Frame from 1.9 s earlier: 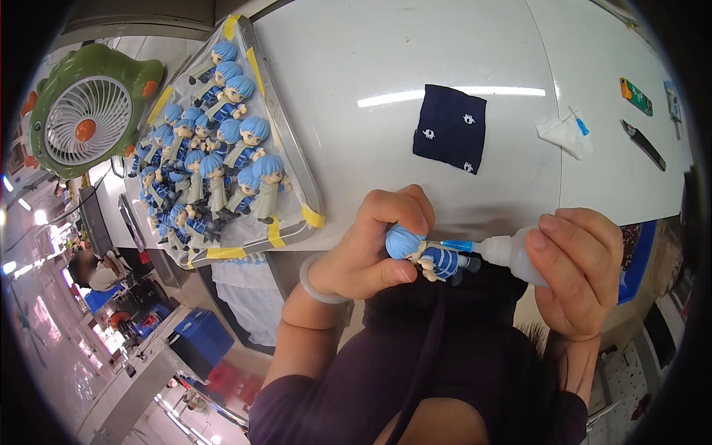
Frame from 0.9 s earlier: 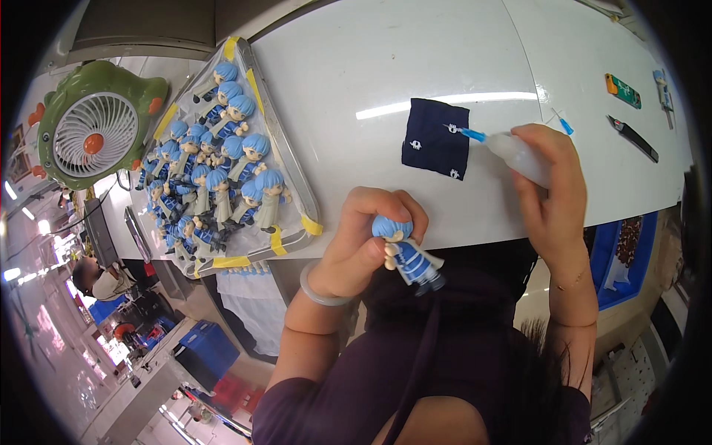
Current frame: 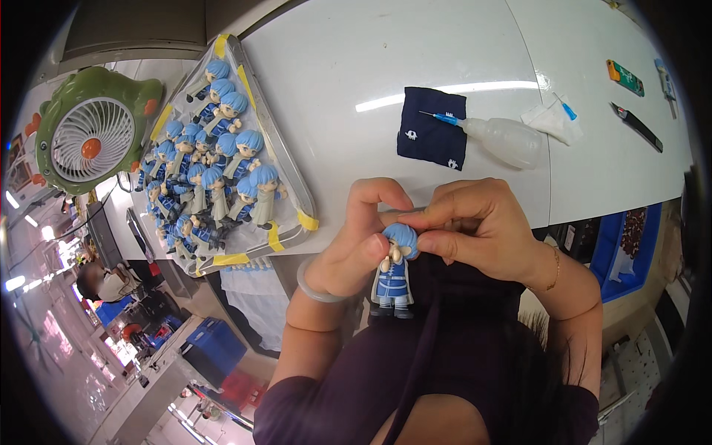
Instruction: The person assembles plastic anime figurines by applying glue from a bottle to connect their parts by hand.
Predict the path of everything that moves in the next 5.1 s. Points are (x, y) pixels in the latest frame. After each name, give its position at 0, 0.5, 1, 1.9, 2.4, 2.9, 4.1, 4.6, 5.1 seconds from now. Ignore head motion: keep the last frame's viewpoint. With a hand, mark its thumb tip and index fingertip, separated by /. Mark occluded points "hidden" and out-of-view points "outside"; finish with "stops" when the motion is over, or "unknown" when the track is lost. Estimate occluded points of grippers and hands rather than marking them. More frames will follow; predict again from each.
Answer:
blue-haired anime figurine: (395, 270) (397, 281) (401, 284) (397, 275) (406, 276) (409, 263) (387, 262) stops
translucent glue bottle with blue needle tip: (503, 139) (503, 139) (503, 139) (503, 139) (503, 139) (503, 139) (506, 229) (493, 240) (482, 248)
left hand: (380, 245)/(397, 197) (384, 257)/(392, 227) (387, 268)/(396, 245) (372, 257)/(392, 221) (374, 283)/(406, 238) (387, 285)/(407, 230) (353, 235)/(398, 220) (350, 235)/(394, 210) (348, 235)/(385, 206)
right hand: (422, 245)/(402, 227) (425, 252)/(415, 241) (428, 258)/(418, 249) (428, 245)/(411, 231) (432, 242)/(416, 230) (468, 225)/(461, 190) (520, 229)/(509, 201) (510, 247)/(495, 234) (496, 269)/(493, 255)

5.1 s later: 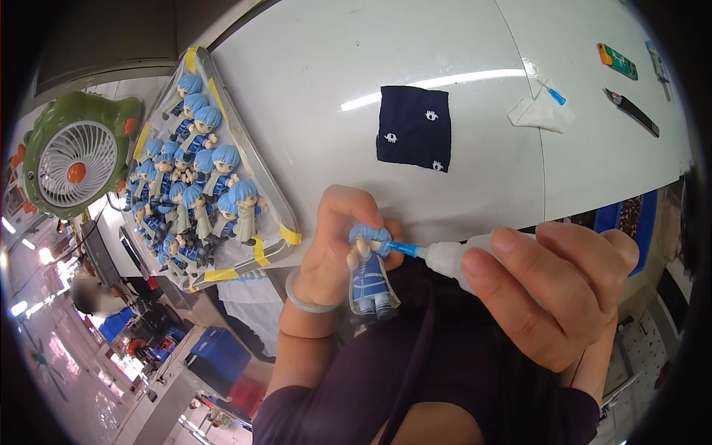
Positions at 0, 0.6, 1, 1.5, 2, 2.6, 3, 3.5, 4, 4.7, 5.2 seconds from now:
blue-haired anime figurine: (368, 270) (372, 273) (367, 273) (403, 249) (396, 258) (415, 241) (411, 252) (386, 262) (371, 262) (373, 284) (377, 265)
translucent glue bottle with blue needle tip: (467, 261) (513, 142) (489, 143) (489, 143) (489, 143) (489, 143) (489, 143) (489, 143) (507, 186) (486, 222) (518, 156)
left hand: (327, 252)/(368, 215) (334, 261)/(371, 232) (325, 259)/(365, 231) (364, 253)/(390, 202) (365, 254)/(409, 217) (360, 247)/(400, 196) (372, 244)/(394, 197) (360, 242)/(387, 207) (349, 232)/(386, 217) (362, 238)/(391, 246) (352, 244)/(388, 225)
right hand: (486, 277)/(480, 267) (528, 162)/(514, 118) (514, 162)/(486, 111) (412, 258)/(420, 248) (411, 282)/(413, 269) (412, 278)/(433, 237) (412, 281)/(433, 255) (460, 248)/(470, 221) (504, 207)/(497, 150) (483, 228)/(485, 188) (508, 176)/(508, 131)

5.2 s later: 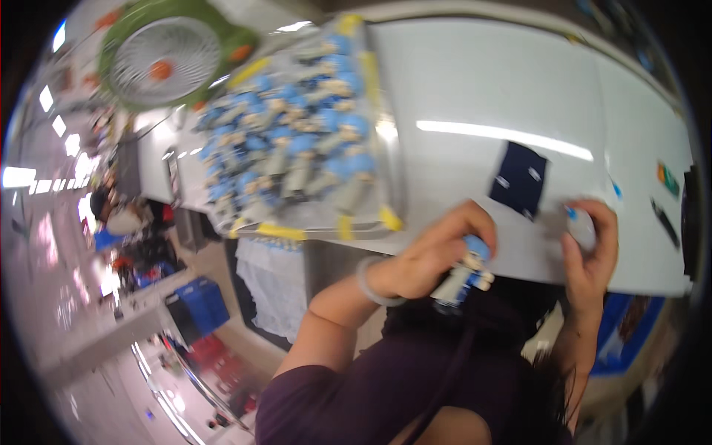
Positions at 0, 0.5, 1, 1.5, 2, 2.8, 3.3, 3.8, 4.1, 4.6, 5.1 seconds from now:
blue-haired anime figurine: (464, 274) (211, 216) hidden hidden hidden hidden hidden hidden hidden hidden hidden
translucent glue bottle with blue needle tip: (581, 229) (585, 229) (568, 226) (585, 234) (588, 229) (598, 215) (586, 227) (583, 231) (581, 230) (581, 233) (575, 260)
blue-haired anime figurine: hidden hidden hidden hidden outside (493, 269) (467, 271) (490, 276) (484, 292) (480, 276) (489, 277)
left hand: (456, 249)/(480, 245) (190, 213)/(194, 197) (206, 222)/(192, 213) outside (557, 8)/outside (504, 288)/(517, 214) (470, 333)/(481, 198) (500, 319)/(511, 230) (469, 311)/(504, 255) (474, 248)/(501, 253) (481, 257)/(502, 248)
right hand: (566, 241)/(578, 208) (574, 239)/(583, 207) (554, 240)/(566, 209) (567, 247)/(582, 213) (576, 239)/(583, 208) (593, 220)/(597, 190) (575, 233)/(586, 204) (571, 238)/(581, 206) (568, 238)/(580, 206) (565, 241)/(578, 208) (557, 262)/(577, 233)

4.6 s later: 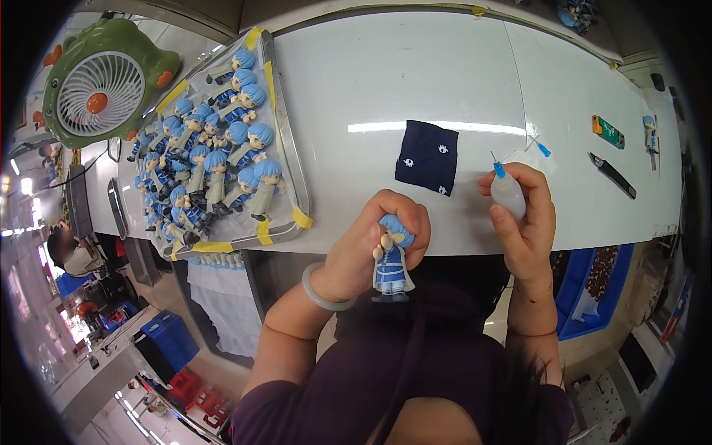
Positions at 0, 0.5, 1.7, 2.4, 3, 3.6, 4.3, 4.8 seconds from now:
translucent glue bottle with blue needle tip: (507, 196) (505, 225) (499, 238) (503, 248) (516, 183) (519, 191) (522, 200) (518, 224)
blue-haired anime figurine: (392, 256) (404, 256) (420, 252) (425, 252) (397, 244) (387, 240) (415, 257) (422, 265)
left hand: (374, 226)/(414, 230) (386, 236)/(415, 225) (408, 256)/(418, 218) (414, 257)/(420, 217) (379, 221)/(405, 216) (366, 211)/(398, 214) (395, 254)/(423, 224) (414, 296)/(422, 232)
right hand: (492, 208)/(501, 173) (488, 231)/(504, 197) (514, 238)/(506, 216) (511, 257)/(513, 236) (510, 195)/(521, 165) unknown

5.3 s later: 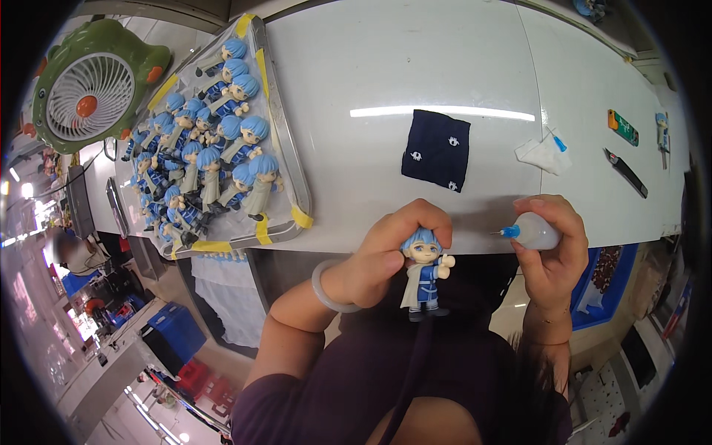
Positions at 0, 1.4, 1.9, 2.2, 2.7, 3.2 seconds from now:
translucent glue bottle with blue needle tip: hidden (511, 266) (502, 270) (502, 271) (569, 256) (565, 159)
blue-haired anime figurine: (423, 275) (421, 279) (417, 279) (416, 279) (413, 268) (418, 253)
left hand: (411, 253)/(439, 244) (418, 255)/(445, 246) (411, 254)/(440, 246) (406, 252)/(440, 246) (397, 238)/(432, 238) (402, 219)/(418, 201)

